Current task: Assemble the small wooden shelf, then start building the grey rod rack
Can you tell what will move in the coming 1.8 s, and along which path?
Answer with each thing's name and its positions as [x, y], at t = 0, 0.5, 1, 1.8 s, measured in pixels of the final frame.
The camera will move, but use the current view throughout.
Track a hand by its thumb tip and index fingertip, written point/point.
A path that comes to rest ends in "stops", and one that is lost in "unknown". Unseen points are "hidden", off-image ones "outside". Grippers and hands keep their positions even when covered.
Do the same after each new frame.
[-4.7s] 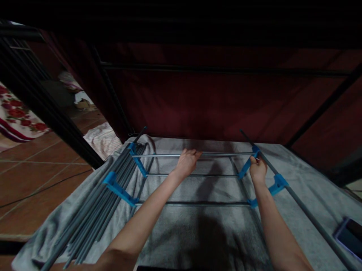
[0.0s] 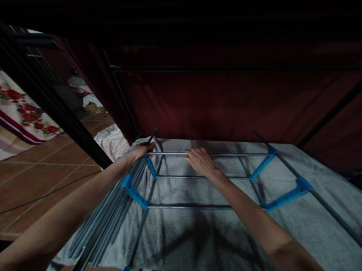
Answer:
grey metal rod: [208, 154] [207, 154] [203, 153] [201, 154]
right hand: [187, 159]/[187, 154] [276, 151]/[277, 145] [275, 156]/[271, 152] [275, 155]/[274, 155]

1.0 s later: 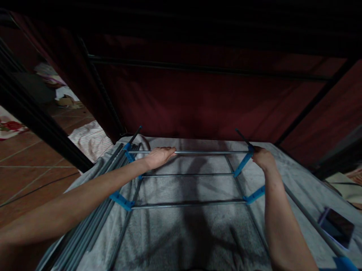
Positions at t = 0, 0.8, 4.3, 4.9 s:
left hand: [176, 155]/[173, 156] [175, 155]/[172, 155] [139, 147]/[136, 144] [173, 155]/[169, 157]
right hand: [254, 153]/[252, 150] [255, 153]/[254, 153] [216, 155]/[220, 155] [217, 155]/[219, 154]

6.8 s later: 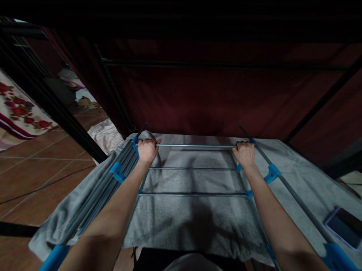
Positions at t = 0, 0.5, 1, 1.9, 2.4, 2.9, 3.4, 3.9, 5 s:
left hand: [159, 142]/[156, 145] [161, 142]/[155, 146] [160, 143]/[155, 147] [166, 148]/[162, 148] [167, 148]/[162, 148] [167, 148]/[162, 147] [166, 148]/[163, 147] [166, 148]/[162, 148] [158, 153]/[161, 143]
right hand: [235, 147]/[236, 149] [236, 148]/[237, 149] [235, 147]/[237, 149] [217, 169]/[216, 164] [216, 171]/[219, 172] stops

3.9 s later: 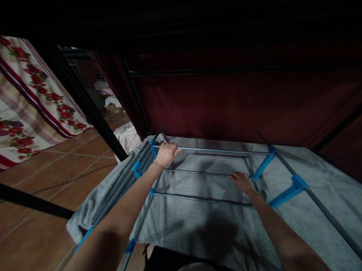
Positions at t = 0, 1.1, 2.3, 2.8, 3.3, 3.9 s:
left hand: [180, 150]/[176, 151] [172, 155]/[175, 145] [171, 172]/[174, 170] [171, 172]/[174, 170] [171, 172]/[174, 170] [175, 172]/[177, 169]
right hand: [229, 177]/[232, 180] [229, 177]/[232, 180] [242, 180]/[239, 175] [242, 179]/[239, 176] [241, 179]/[238, 175] [239, 182]/[237, 174]

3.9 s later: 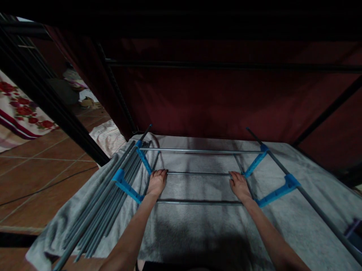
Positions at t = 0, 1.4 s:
left hand: [166, 175]/[168, 171] [174, 178]/[177, 173]
right hand: [232, 180]/[230, 173] [226, 183]/[223, 174]

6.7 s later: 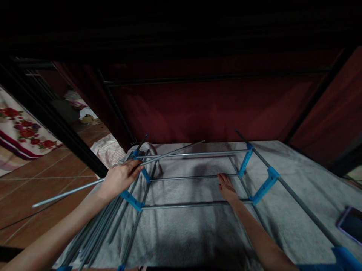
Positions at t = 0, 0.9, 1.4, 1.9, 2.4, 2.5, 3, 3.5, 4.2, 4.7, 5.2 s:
grey metal rod: [139, 163] [149, 178] [158, 177] [174, 167] [187, 161] [188, 162] [185, 176] [187, 182] [187, 188] [190, 187] [193, 185]
left hand: [142, 167]/[141, 165] [149, 180]/[151, 180] [160, 178]/[160, 179] [178, 169]/[175, 171] [190, 165]/[187, 164] [191, 166]/[188, 165] [188, 178]/[187, 177] [191, 186]/[190, 185] [178, 191]/[182, 189] [174, 190]/[176, 189] [173, 190]/[176, 187]

